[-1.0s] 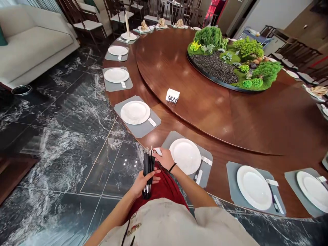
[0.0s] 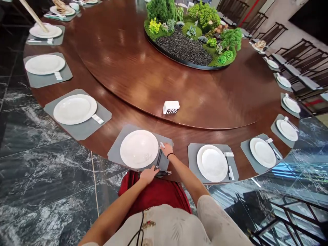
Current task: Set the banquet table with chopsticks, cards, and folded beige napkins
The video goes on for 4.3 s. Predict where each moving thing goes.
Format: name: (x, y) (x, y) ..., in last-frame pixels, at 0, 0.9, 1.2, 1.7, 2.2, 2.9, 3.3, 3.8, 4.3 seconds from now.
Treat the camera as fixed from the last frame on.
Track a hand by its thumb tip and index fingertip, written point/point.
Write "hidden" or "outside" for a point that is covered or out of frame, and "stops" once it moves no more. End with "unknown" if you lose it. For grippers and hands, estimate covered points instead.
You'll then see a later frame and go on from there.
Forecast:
bundle of black chopsticks: (160, 174) (159, 173) (156, 173) (153, 177) (143, 161) (142, 164) (137, 166) (126, 169) (46, 175)
slim white paper packet: (162, 145) (166, 147) (168, 148) (175, 159) (160, 168) (160, 163) stops
left hand: (153, 173)/(160, 169) (152, 173)/(156, 170) (152, 174)/(156, 171) (150, 179)/(153, 174) (147, 168)/(145, 165) (146, 170)/(144, 168) (144, 170)/(143, 167) (131, 164)/(132, 162) (52, 170)/(62, 163)
right hand: (161, 147)/(161, 146) (163, 147)/(162, 145) (167, 144)/(162, 144) (176, 152)/(172, 158) (159, 167)/(160, 168) (153, 175)/(152, 172) (155, 175)/(153, 172) (133, 159)/(132, 156) (44, 156)/(50, 148)

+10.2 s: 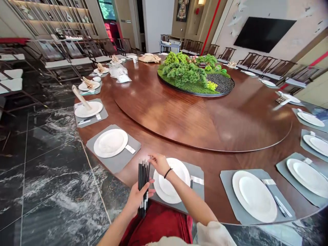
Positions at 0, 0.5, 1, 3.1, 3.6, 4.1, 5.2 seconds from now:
bundle of black chopsticks: (143, 186) (113, 176) (117, 167) (152, 120) (150, 129) (164, 135) (139, 108)
pair of black chopsticks: hidden (123, 173) (123, 156) hidden hidden (118, 157) (118, 157)
wooden turntable with garden centerpiece: (196, 79) (196, 79) (196, 79) hidden hidden (188, 76) (188, 76)
left hand: (150, 182)/(150, 178) (116, 169)/(118, 170) (113, 168)/(118, 163) (155, 115)/(154, 119) (154, 124)/(151, 129) (169, 130)/(169, 132) (141, 109)/(138, 108)
right hand: (148, 161)/(146, 156) (125, 154)/(125, 153) (129, 145)/(129, 145) unknown

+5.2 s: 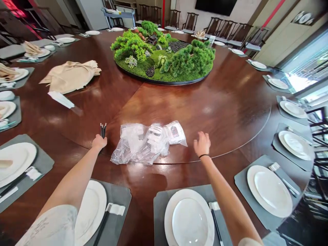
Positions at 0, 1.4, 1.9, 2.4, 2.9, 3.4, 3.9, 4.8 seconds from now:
bundle of black chopsticks: (102, 135) (131, 136) stops
slim white paper packet: hidden hidden hidden hidden (203, 189) outside outside (224, 245)
slim white paper packet: hidden hidden hidden hidden (199, 202) outside outside outside
crumpled clear plastic bag: (131, 145) (163, 145) (163, 146) stops
left hand: (108, 136)/(102, 135) (158, 163)/(155, 154) (158, 178)/(157, 169) (155, 197)/(154, 188) (189, 210)/(189, 194) (195, 238)/(190, 230) outside outside
right hand: (195, 143)/(196, 136) (167, 142)/(167, 145) (168, 145)/(168, 148) (173, 141)/(174, 144) (210, 201)/(209, 202) outside outside outside

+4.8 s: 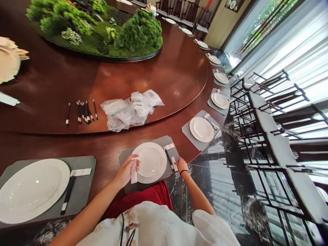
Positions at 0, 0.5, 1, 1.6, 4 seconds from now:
slim white paper packet: (134, 172) (102, 183) (66, 196) (68, 198) hidden
small clear plastic bag: (153, 99) (153, 99) (153, 99) (153, 99) (132, 96)
left hand: (138, 159)/(139, 157) (69, 188)/(79, 179) outside outside (59, 135)/(66, 136)
right hand: (176, 163)/(176, 162) (95, 190)/(100, 188) (64, 200)/(66, 202) (70, 196)/(67, 191) (125, 83)/(128, 87)

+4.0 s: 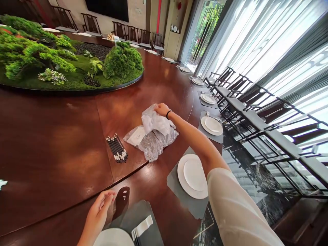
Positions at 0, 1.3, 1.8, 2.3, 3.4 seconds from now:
small clear plastic bag: (151, 119) (136, 100) stops
crumpled clear plastic bag: (145, 142) (143, 134) (138, 118) (185, 95) (193, 108)
clear plastic bag with handles: (166, 133) (166, 133) (166, 133) (166, 133) (134, 131)
left hand: (114, 197)/(114, 194) (129, 134)/(128, 134) (142, 124)/(134, 117) (131, 167)/(127, 164) (134, 140)/(123, 135)
right hand: (153, 109)/(155, 112) (137, 118)/(137, 119) unknown

